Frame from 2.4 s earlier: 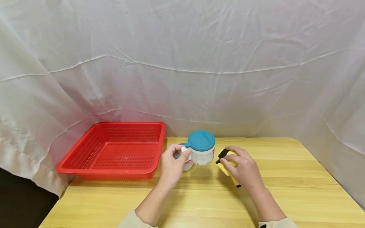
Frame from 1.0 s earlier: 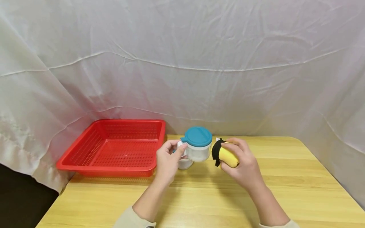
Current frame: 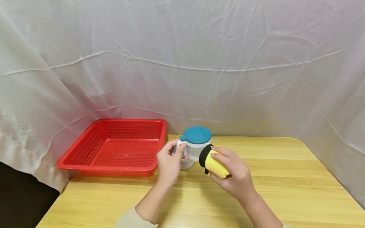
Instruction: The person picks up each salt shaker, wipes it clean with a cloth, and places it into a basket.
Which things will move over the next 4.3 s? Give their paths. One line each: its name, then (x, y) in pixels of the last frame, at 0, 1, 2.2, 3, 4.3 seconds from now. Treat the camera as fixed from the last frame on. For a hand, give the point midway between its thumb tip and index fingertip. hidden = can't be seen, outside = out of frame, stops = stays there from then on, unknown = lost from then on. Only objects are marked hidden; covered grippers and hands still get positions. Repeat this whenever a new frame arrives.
yellow cloth with black trim: (214, 162) (204, 171) (198, 170) stops
right hand: (213, 162) (205, 172) (197, 169) stops

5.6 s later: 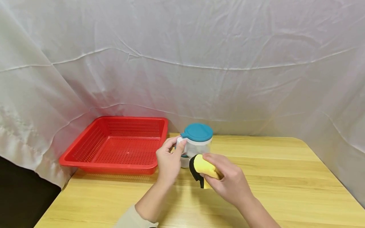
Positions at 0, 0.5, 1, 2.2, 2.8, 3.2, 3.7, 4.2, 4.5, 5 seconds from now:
yellow cloth with black trim: (204, 168) (213, 162) (207, 167) (212, 162) (214, 161) (221, 157) (208, 166) (205, 168) (207, 167) (209, 165)
left hand: (187, 139) (187, 139) (193, 143) (190, 142) (189, 142) (187, 140) (187, 140) (187, 140) (189, 141) (191, 142)
right hand: (203, 165) (213, 159) (206, 162) (213, 158) (213, 157) (221, 154) (209, 162) (204, 164) (206, 163) (208, 161)

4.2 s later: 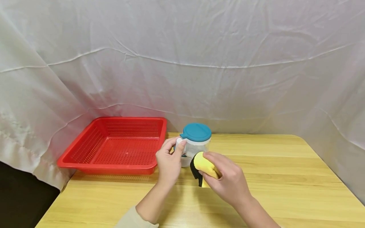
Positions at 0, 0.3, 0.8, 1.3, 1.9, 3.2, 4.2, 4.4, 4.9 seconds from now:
yellow cloth with black trim: (204, 167) (206, 166) (208, 164) (205, 167) (219, 157) (209, 165) (220, 158) (220, 158) (213, 163)
left hand: (186, 140) (188, 140) (190, 141) (185, 138) (183, 136) (179, 134) (181, 136) stops
right hand: (203, 163) (205, 162) (207, 160) (204, 163) (219, 153) (208, 160) (219, 155) (218, 155) (212, 159)

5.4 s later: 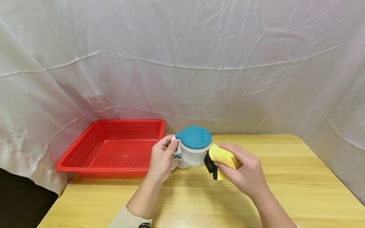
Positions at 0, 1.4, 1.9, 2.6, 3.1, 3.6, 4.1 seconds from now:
yellow cloth with black trim: (220, 159) (220, 158) (209, 166) (214, 163) (217, 162) (218, 163) (222, 160)
right hand: (218, 156) (218, 155) (207, 161) (212, 159) (214, 157) (215, 158) (217, 155)

